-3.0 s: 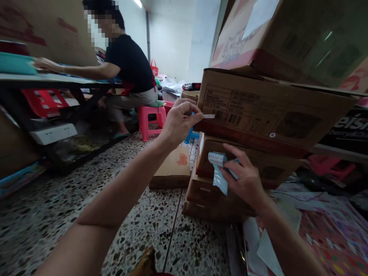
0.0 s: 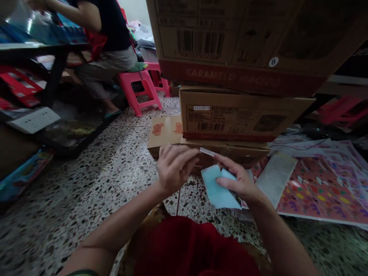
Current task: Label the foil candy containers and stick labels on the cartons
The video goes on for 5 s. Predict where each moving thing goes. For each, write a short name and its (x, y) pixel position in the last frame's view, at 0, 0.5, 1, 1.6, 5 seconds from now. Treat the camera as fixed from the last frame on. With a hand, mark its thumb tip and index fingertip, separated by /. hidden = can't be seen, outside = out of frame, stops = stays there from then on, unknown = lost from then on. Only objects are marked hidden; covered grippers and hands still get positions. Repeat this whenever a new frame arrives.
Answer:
blue-backed strip of number labels: (220, 187) (258, 146) outside outside (223, 210)
small white number sticker: (207, 152) (241, 68) hidden hidden hidden
left hand: (196, 158)/(200, 150) (227, 63)/(222, 79) unknown
right hand: (216, 181)/(209, 156) (258, 132)/(253, 101) unknown

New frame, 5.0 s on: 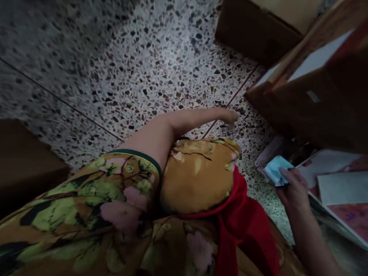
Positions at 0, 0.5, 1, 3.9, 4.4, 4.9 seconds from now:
blue-backed strip of number labels: (278, 170) (271, 155) (271, 164) (265, 54) (294, 38) (257, 76)
taped brown carton with red logos: (265, 27) (265, 27) (265, 27) outside outside outside
left hand: (232, 127)/(235, 123) (249, 125)/(257, 121) (255, 122)/(258, 121) outside (252, 6)/outside (218, 23)/(213, 8)
right hand: (279, 169)/(285, 169) (271, 153)/(276, 157) (276, 157)/(274, 161) (281, 42)/(274, 55) (301, 33)/(302, 39) (264, 71)/(260, 78)

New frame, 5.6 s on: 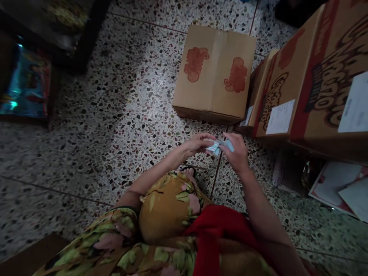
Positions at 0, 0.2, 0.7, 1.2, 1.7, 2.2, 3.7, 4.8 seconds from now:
blue-backed strip of number labels: (220, 147) (223, 146) (219, 148) (210, 151) (208, 154) (210, 155) (196, 144) hidden
small white number sticker: hidden hidden hidden hidden hidden hidden (190, 128) (190, 113)
left hand: (216, 145)/(213, 140) (209, 151)/(209, 140) (214, 147)/(209, 151) (212, 141)/(210, 141) (210, 146)/(210, 145) (208, 146)/(207, 147) (187, 125)/(187, 128) (189, 111)/(188, 113)
right hand: (222, 145)/(221, 136) (235, 141)/(238, 136) (229, 146)/(229, 145) (212, 148)/(212, 149) (212, 149)/(210, 149) (211, 150)/(208, 148) (196, 141)/(195, 132) (203, 124)/(196, 113)

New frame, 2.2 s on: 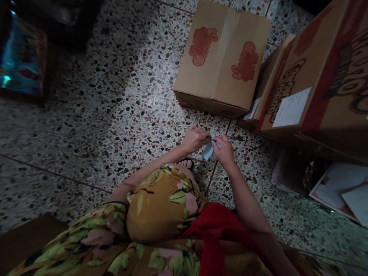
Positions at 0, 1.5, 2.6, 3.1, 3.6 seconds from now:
blue-backed strip of number labels: (210, 147) (196, 135) hidden (206, 131) (213, 135)
small white number sticker: hidden (192, 117) (192, 102) (197, 106) hidden
left hand: (209, 137)/(208, 139) (189, 114)/(189, 117) (192, 99)/(191, 101) (192, 102)/(181, 87) (194, 117)/(192, 123)
right hand: (212, 141)/(209, 140) (197, 132)/(196, 122) (206, 114)/(199, 103) (207, 121)/(201, 108) (212, 133)/(215, 124)

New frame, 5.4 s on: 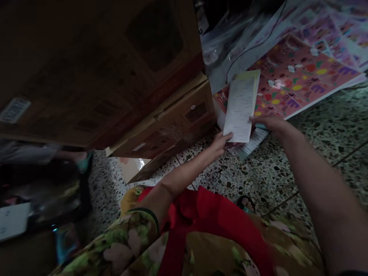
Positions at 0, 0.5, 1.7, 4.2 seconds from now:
stack of white and yellow label sheets: (241, 107) (249, 166) hidden (49, 51)
left hand: (236, 133)/(233, 133) (216, 194)/(211, 184) unknown
right hand: (250, 119)/(250, 122) (244, 172)/(242, 163) unknown

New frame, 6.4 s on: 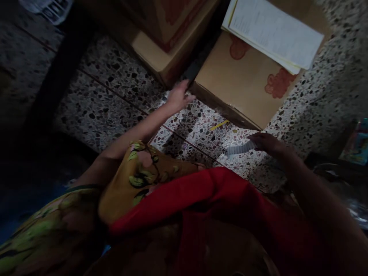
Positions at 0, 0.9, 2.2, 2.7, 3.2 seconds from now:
blue-backed strip of number labels: hidden (211, 137) (204, 137) (203, 121) (205, 114)
left hand: (196, 98)/(193, 87) (196, 133)/(199, 132) (200, 129)/(200, 129) (202, 95)/(202, 96) (205, 92)/(205, 95)

